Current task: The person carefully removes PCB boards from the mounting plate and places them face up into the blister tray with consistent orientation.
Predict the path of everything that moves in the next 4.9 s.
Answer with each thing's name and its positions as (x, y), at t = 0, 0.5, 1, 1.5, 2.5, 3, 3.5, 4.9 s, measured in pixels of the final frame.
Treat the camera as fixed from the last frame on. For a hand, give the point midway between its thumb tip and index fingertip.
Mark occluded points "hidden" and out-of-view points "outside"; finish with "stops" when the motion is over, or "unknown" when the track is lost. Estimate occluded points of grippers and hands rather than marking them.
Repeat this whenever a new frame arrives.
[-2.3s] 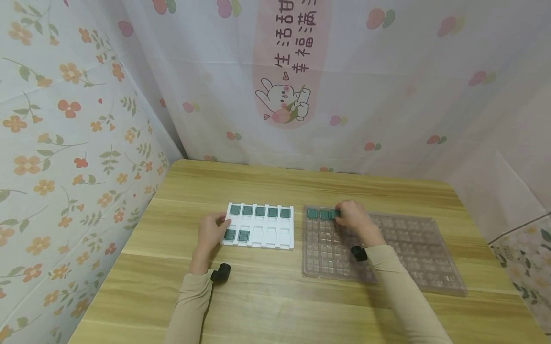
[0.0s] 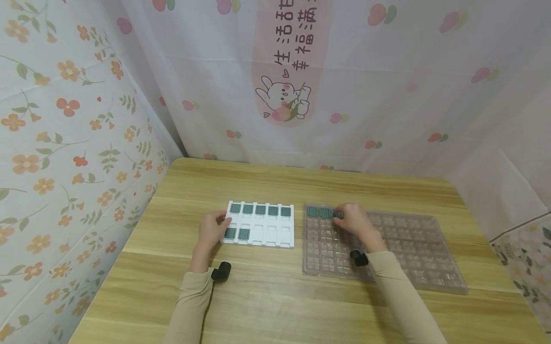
right hand: (338, 216) (333, 218) (327, 219) (318, 223) (299, 227) (290, 231) (281, 230) (258, 234)

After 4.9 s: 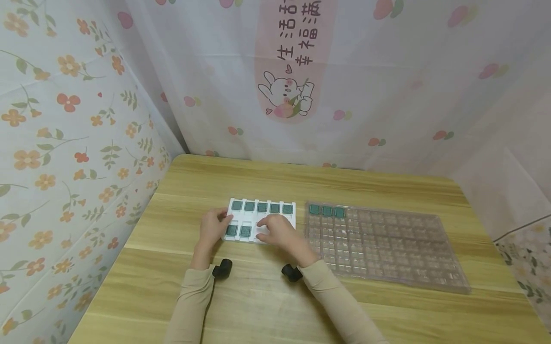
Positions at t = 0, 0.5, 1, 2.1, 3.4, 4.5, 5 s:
small green square PCB: (245, 231) (245, 231) (245, 231) (246, 231) (266, 226) (291, 217) (301, 215)
right hand: (260, 232) (252, 234) (248, 233) (248, 234) (268, 227) (293, 219) (303, 217)

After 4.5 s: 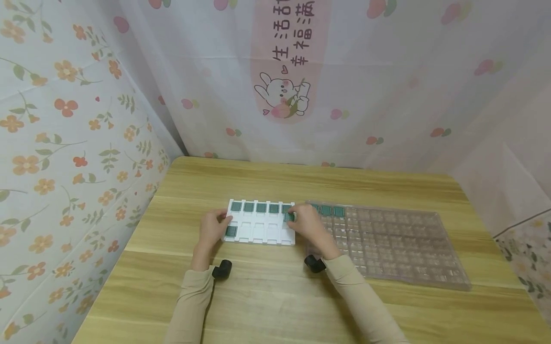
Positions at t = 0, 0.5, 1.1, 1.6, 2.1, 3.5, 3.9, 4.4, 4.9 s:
small green square PCB: (290, 217) (300, 215) (310, 216) (313, 217) stops
right hand: (292, 219) (302, 216) (311, 217) (315, 219) (317, 219) (312, 218) (305, 216) (295, 218) (284, 221)

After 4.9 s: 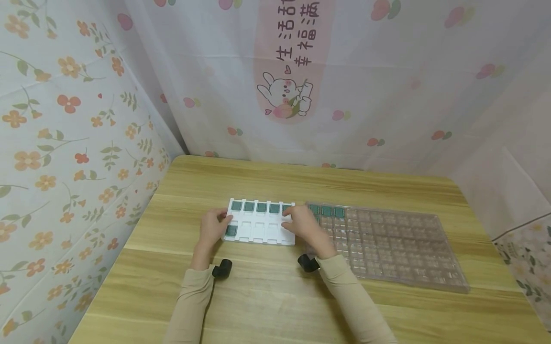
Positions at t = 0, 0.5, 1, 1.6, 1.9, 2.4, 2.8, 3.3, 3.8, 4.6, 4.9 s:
right hand: (285, 221) (280, 222) (270, 225) (258, 227) (251, 228) (242, 230) (236, 232) (235, 233) (236, 233) stops

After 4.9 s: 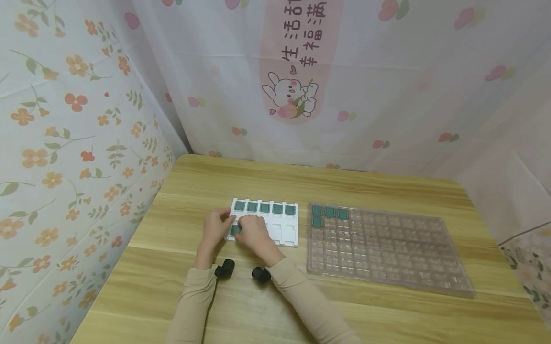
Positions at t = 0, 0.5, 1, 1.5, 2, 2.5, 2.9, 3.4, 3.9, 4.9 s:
small green square PCB: (236, 229) (243, 230) (254, 226) (264, 222) (277, 220) (288, 219) (297, 218) (306, 217) (316, 218) (328, 221)
right hand: (242, 235) (248, 232) (257, 226) (268, 223) (280, 221) (291, 221) (301, 219) (311, 219) (320, 219) (335, 222)

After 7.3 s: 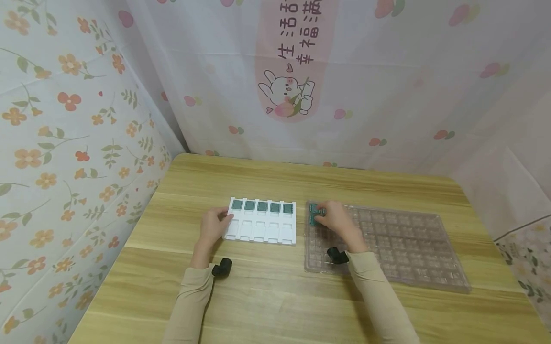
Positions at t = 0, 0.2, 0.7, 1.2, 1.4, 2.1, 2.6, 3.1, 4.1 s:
right hand: (319, 215) (316, 214) (308, 209) (299, 208) (297, 208) (290, 208) (290, 208) (291, 209) (300, 212)

